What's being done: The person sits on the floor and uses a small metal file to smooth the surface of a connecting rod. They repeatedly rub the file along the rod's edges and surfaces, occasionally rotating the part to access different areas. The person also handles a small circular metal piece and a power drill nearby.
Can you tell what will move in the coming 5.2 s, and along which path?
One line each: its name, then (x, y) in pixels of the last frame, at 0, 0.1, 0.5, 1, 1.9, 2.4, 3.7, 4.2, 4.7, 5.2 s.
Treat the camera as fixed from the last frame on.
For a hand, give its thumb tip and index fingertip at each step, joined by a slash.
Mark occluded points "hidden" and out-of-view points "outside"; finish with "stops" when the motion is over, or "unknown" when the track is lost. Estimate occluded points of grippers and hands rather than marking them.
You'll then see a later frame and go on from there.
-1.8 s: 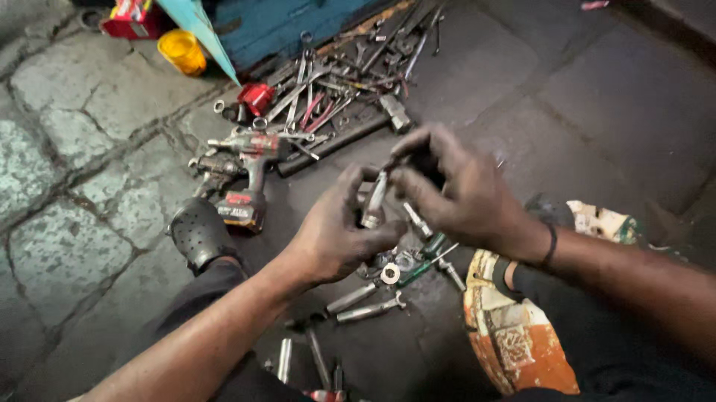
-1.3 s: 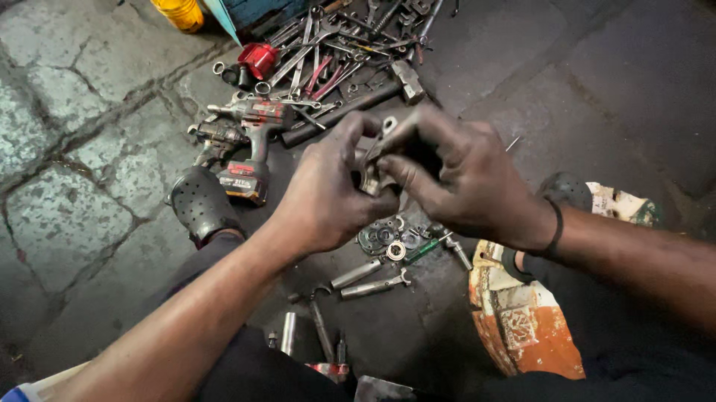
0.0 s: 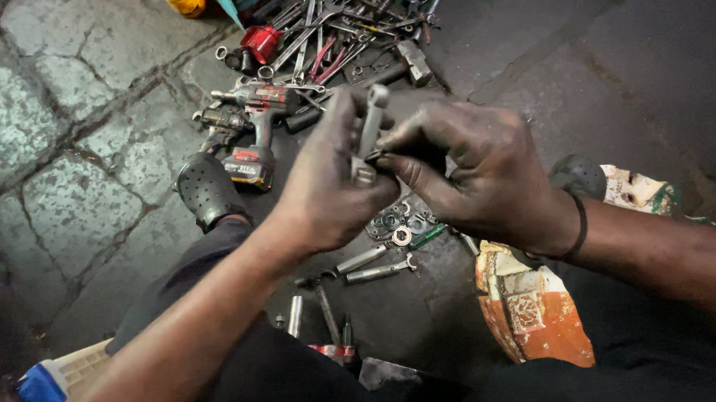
silver metal connecting rod: (369, 136) (394, 126) (372, 136) (374, 140) (380, 145) (367, 149) (380, 171) (380, 164) (379, 161) (387, 151)
small dark folded abrasive piece (file): (375, 155) (371, 157) (404, 125) (377, 156) (376, 172) (429, 138) (404, 173) (408, 161) (403, 173) (435, 127)
left hand: (397, 175)/(389, 113) (405, 178)/(399, 110) (403, 181)/(389, 116) (398, 185)/(389, 129) (402, 187)/(395, 119) (396, 207)/(378, 149) (388, 185)/(379, 171) (386, 190)/(382, 171) (382, 192)/(385, 169) (401, 184)/(395, 156)
right hand: (384, 162)/(388, 152) (386, 161)/(390, 150) (428, 135)/(428, 125) (403, 158)/(405, 152) (394, 173)/(399, 166) (449, 134)/(446, 125) (432, 189)/(426, 176) (425, 177)/(419, 167) (422, 168)/(416, 164) (456, 120)/(450, 116)

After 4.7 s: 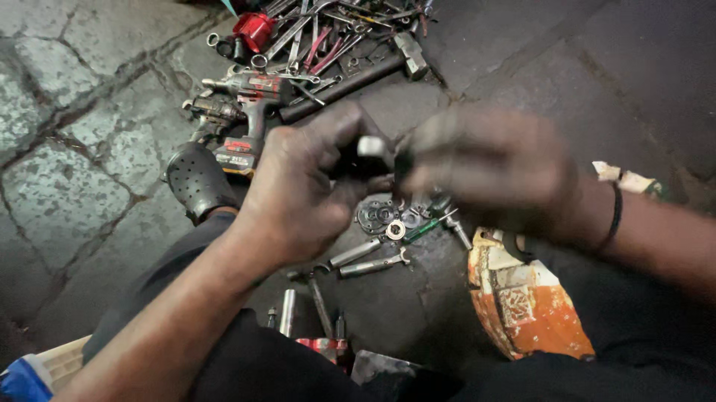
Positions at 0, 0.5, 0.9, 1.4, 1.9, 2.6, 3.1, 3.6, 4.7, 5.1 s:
silver metal connecting rod: (378, 152) (387, 141) (387, 143) (373, 138) (373, 147) (388, 177) (366, 158) (373, 140) (373, 146) (372, 138)
small dark folded abrasive piece (file): (403, 164) (436, 117) (414, 158) (402, 173) (424, 136) (405, 146) (421, 128) (407, 139) (410, 139) (417, 134)
left hand: (381, 183)/(385, 160) (401, 175)/(396, 147) (401, 183)/(392, 152) (390, 175)/(379, 146) (387, 182)/(380, 147) (395, 193)/(394, 165) (376, 171)/(373, 140) (386, 174)/(382, 133) (397, 179)/(389, 136) (396, 173)/(386, 126)
right hand: (422, 159)/(416, 155) (457, 110)/(451, 106) (432, 164)/(423, 159) (425, 166)/(420, 158) (448, 142)/(435, 129) (423, 149)/(427, 149) (443, 130)/(437, 135) (427, 145)/(426, 142) (436, 146)/(440, 139) (435, 140)/(439, 133)

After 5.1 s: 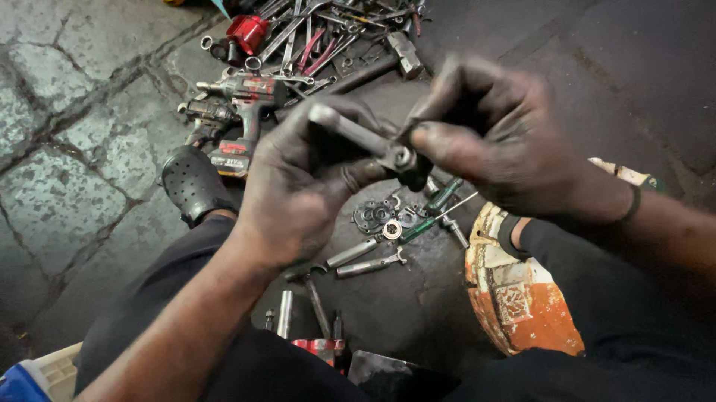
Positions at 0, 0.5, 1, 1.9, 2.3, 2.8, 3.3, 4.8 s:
silver metal connecting rod: (361, 136) (359, 136) (358, 154) (354, 170) (361, 159) (370, 152) (371, 152) (364, 149)
small dark folded abrasive piece (file): (406, 132) (431, 132) (426, 133) (384, 147) (394, 142) (394, 138) (386, 158) (385, 155)
left hand: (387, 172)/(375, 124) (382, 170)/(368, 132) (372, 174)/(359, 140) (323, 123)/(350, 129) (328, 116)/(358, 121) (342, 121)/(363, 125) (342, 120)/(364, 126) (324, 103)/(358, 117)
right hand: (424, 137)/(428, 130) (444, 140)/(452, 128) (445, 130)/(443, 122) (400, 155)/(396, 146) (409, 166)/(404, 149) (394, 175)/(398, 151) (399, 179)/(399, 161) (399, 169)/(396, 154)

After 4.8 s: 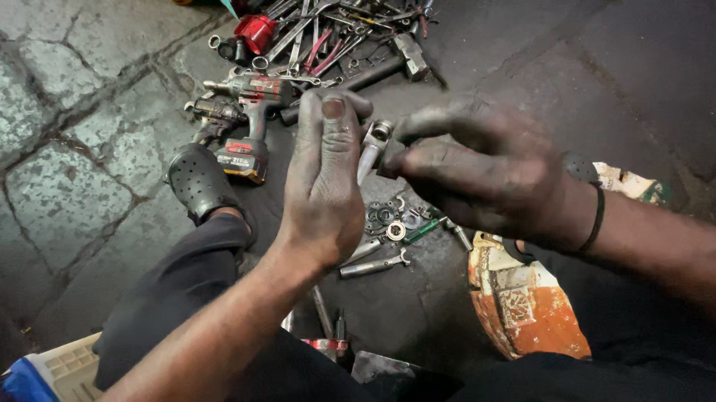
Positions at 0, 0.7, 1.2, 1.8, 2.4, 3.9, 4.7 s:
silver metal connecting rod: (370, 153) (364, 148) (367, 152) (369, 153) (373, 151) (373, 140) (358, 112)
small dark folded abrasive piece (file): (390, 160) (377, 158) (416, 100) (405, 127) (392, 124) (395, 135) (396, 139)
left hand: (333, 108)/(365, 121) (320, 104)/(357, 109) (318, 103)/(359, 114) (323, 106)/(361, 118) (341, 107)/(364, 111) (365, 154)/(340, 86) (348, 107)/(336, 76)
right hand: (405, 174)/(402, 159) (387, 185)/(389, 163) (430, 96)/(434, 95) (422, 124)/(417, 110) (402, 130)/(412, 117) (407, 143)/(425, 133) (409, 152)/(410, 134)

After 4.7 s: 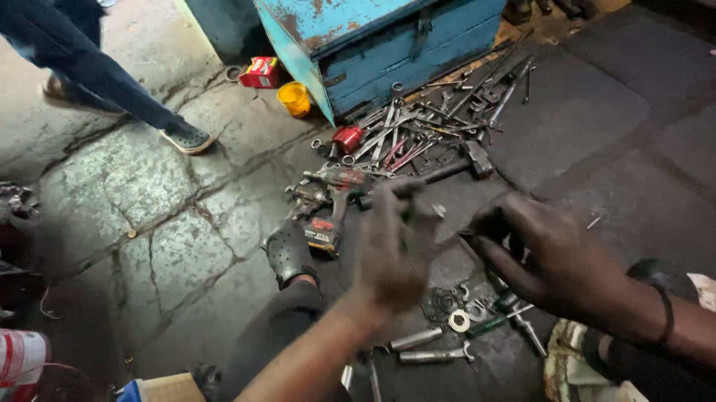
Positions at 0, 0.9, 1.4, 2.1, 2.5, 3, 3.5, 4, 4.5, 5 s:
silver metal connecting rod: (433, 211) hidden hidden (456, 164) (442, 168) (432, 174) (419, 182) (469, 200) (474, 217) (493, 208)
small dark folded abrasive piece (file): (464, 234) (460, 230) (492, 211) (513, 195) (515, 209) (502, 182) (534, 182) (514, 191) (499, 212) (522, 205)
left hand: (426, 207)/(417, 183) (355, 164)/(356, 173) (361, 160)/(359, 166) (450, 141)/(438, 142) (438, 144)/(430, 150) (403, 144)/(389, 126) (407, 144)/(411, 152) (454, 147)/(473, 164) (474, 179)/(482, 186) (491, 177)/(492, 179)
right hand: (476, 246)/(478, 231) (486, 248)/(453, 222) (509, 229)/(484, 202) (518, 215)/(514, 185) (521, 231)/(516, 202) (514, 199)/(520, 185) (544, 196)/(540, 184) (528, 202)/(508, 172) (510, 222)/(500, 192) (530, 208)/(526, 205)

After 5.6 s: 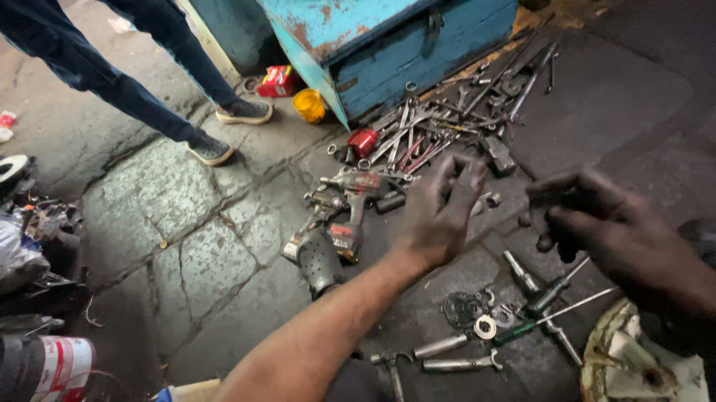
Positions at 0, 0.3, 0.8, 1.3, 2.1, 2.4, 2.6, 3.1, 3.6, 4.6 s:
silver metal connecting rod: (481, 204) (480, 205) (474, 204) (484, 202) (473, 208) (381, 144) (350, 151) (453, 213) (471, 226) (474, 233)
small dark folded abrasive piece (file): (541, 213) (543, 219) (541, 205) (547, 205) (551, 202) (556, 205) (562, 208) (530, 220) (514, 216) (536, 202)
left hand: (479, 168)/(479, 175) (478, 170)/(478, 178) (469, 169)/(471, 182) (479, 168)/(478, 170) (469, 172)/(471, 177) (410, 128)/(315, 78) (387, 138)/(266, 87) (458, 209)/(447, 156) (457, 178)/(478, 169) (434, 159)/(497, 183)
right hand: (557, 215)/(541, 204) (558, 217)/(537, 214) (533, 217)/(533, 201) (539, 213)/(538, 197) (532, 214)/(556, 204) (534, 217)/(549, 190) (535, 219)/(552, 195) (519, 220)/(512, 205) (519, 219)/(500, 200) (537, 206)/(545, 196)

